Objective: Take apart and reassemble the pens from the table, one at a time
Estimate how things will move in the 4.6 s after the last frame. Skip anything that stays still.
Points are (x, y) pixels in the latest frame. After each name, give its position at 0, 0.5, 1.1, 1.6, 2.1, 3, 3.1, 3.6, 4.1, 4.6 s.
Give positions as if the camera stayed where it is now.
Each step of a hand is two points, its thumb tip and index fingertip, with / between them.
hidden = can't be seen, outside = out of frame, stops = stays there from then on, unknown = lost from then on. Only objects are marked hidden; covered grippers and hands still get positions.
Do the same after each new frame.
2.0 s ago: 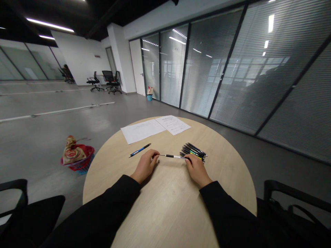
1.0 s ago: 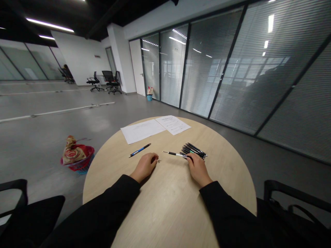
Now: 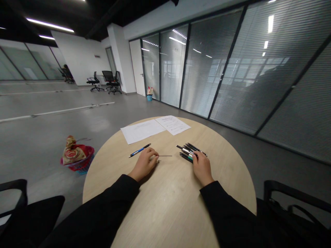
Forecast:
white pen with black grip: (186, 151) (174, 160) (174, 161) (174, 162) (174, 162) (180, 153) (182, 152) (179, 154) (176, 157) (181, 153)
thin ink refill: (165, 156) (170, 170) (169, 170) (169, 170) (169, 170) (169, 162) (165, 156) (162, 151) (162, 155) (174, 142)
left hand: (158, 157)/(158, 158) (163, 166)/(164, 167) (156, 159)/(159, 156) (152, 158)/(155, 158) (151, 159)/(156, 157) (163, 162)/(163, 165) (159, 158)/(160, 160) (157, 155)/(158, 155) (156, 156)/(160, 157) (157, 158)/(160, 156)
right hand: (194, 155)/(191, 153) (181, 164)/(179, 165) (180, 166)/(178, 166) (187, 158)/(188, 163) (188, 160)/(184, 157) (185, 160)/(183, 160) stops

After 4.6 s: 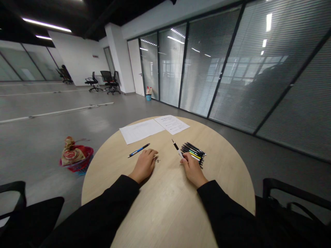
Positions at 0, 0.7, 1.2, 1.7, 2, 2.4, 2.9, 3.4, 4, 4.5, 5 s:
white pen with black grip: (179, 152) (181, 153) (180, 154) (176, 157) (175, 159) (174, 159) (173, 160) (173, 160) (175, 157) (179, 155) (176, 158)
thin ink refill: (173, 141) (180, 140) (177, 142) (166, 148) (163, 154) (162, 154) hidden hidden (164, 152) (175, 143) (167, 148)
left hand: (155, 157)/(159, 155) (158, 160)/(160, 161) (160, 160)/(161, 162) (156, 158)/(158, 161) (156, 154)/(157, 154) (156, 155)/(158, 154) (158, 156)/(161, 157) (161, 158)/(162, 155) (162, 162)/(165, 160) (162, 162)/(163, 164) (160, 155)/(160, 155)

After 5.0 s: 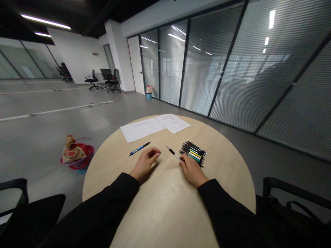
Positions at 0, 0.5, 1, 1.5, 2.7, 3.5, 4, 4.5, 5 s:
thin ink refill: (168, 147) (163, 153) hidden hidden hidden hidden hidden hidden hidden
left hand: (160, 154)/(160, 154) (158, 151)/(158, 157) (160, 154)/(159, 160) (161, 156)/(159, 160) (164, 159)/(162, 153) (164, 161)/(162, 160) (163, 159)/(161, 163) (162, 157)/(161, 164) (163, 161)/(163, 158)

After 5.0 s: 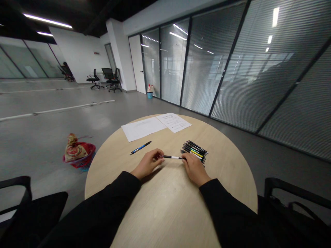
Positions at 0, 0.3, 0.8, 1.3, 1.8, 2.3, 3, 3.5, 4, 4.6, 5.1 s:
white pen with black grip: (173, 157) (174, 157) (173, 158) (173, 157) (173, 158) (171, 158) (167, 160) stops
small pen tip cone: (161, 156) hidden hidden hidden hidden (160, 152) (167, 145) (165, 145) (166, 145) (166, 146) (161, 147)
left hand: (164, 160)/(164, 157) (165, 159)/(164, 161) (164, 157)/(162, 160) (163, 154)/(162, 159) (164, 157)/(161, 159) (163, 152)/(161, 150) (169, 156)/(170, 156) (167, 155)/(168, 156) (168, 157)/(168, 158) (168, 156)/(168, 159) (166, 155)/(166, 157)
right hand: (183, 160)/(181, 160) (184, 159)/(181, 159) (182, 160)/(180, 160) (183, 160)/(180, 160) (183, 161)/(181, 161) (179, 165)/(174, 161) (168, 177)/(164, 174) (169, 177)/(163, 174) (168, 178)/(164, 175) (168, 179)/(164, 176) (172, 169)/(170, 164)

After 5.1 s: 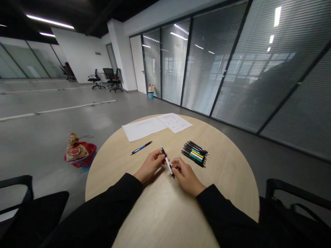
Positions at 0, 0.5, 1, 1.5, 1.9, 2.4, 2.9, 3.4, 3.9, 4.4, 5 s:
white pen with black grip: (168, 162) (180, 159) (190, 160) (191, 160) (189, 159) (195, 163) (195, 163) (195, 163) (195, 163) hidden hidden
small pen tip cone: (161, 147) (170, 150) (180, 154) hidden hidden hidden hidden hidden hidden hidden hidden
blue pen with black grip: (141, 148) (141, 148) (141, 148) (142, 147) (144, 146) (146, 148) (156, 154) (168, 162) (172, 163) (171, 157) (172, 156)
left hand: (167, 156)/(167, 158) (166, 156)/(165, 153) (158, 153)/(159, 151) (148, 151)/(150, 149) (145, 152)/(147, 148) (147, 153)/(148, 153) (154, 155)/(159, 153) (163, 160)/(163, 161) (170, 165)/(168, 165) (161, 158)/(162, 157) (161, 156)/(160, 156)
right hand: (173, 170)/(171, 165) (186, 165)/(184, 165) (198, 164)/(196, 165) (199, 164)/(196, 162) (195, 160)/(193, 158) (183, 164)/(181, 165) (180, 168)/(175, 168) (172, 169)/(171, 159) (176, 164)/(175, 163) (181, 159)/(180, 157) (184, 157)/(183, 155)

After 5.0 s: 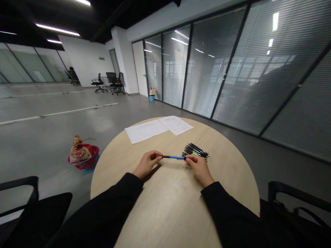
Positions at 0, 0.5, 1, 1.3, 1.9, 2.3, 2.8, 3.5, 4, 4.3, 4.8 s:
right hand: (185, 158)/(184, 157) (185, 159)/(186, 158) (186, 157)/(186, 158) (187, 158)/(186, 159) (188, 158)/(187, 161) (188, 158)/(187, 162) (189, 157)/(187, 162) (189, 156)/(188, 163) (189, 156)/(191, 164) stops

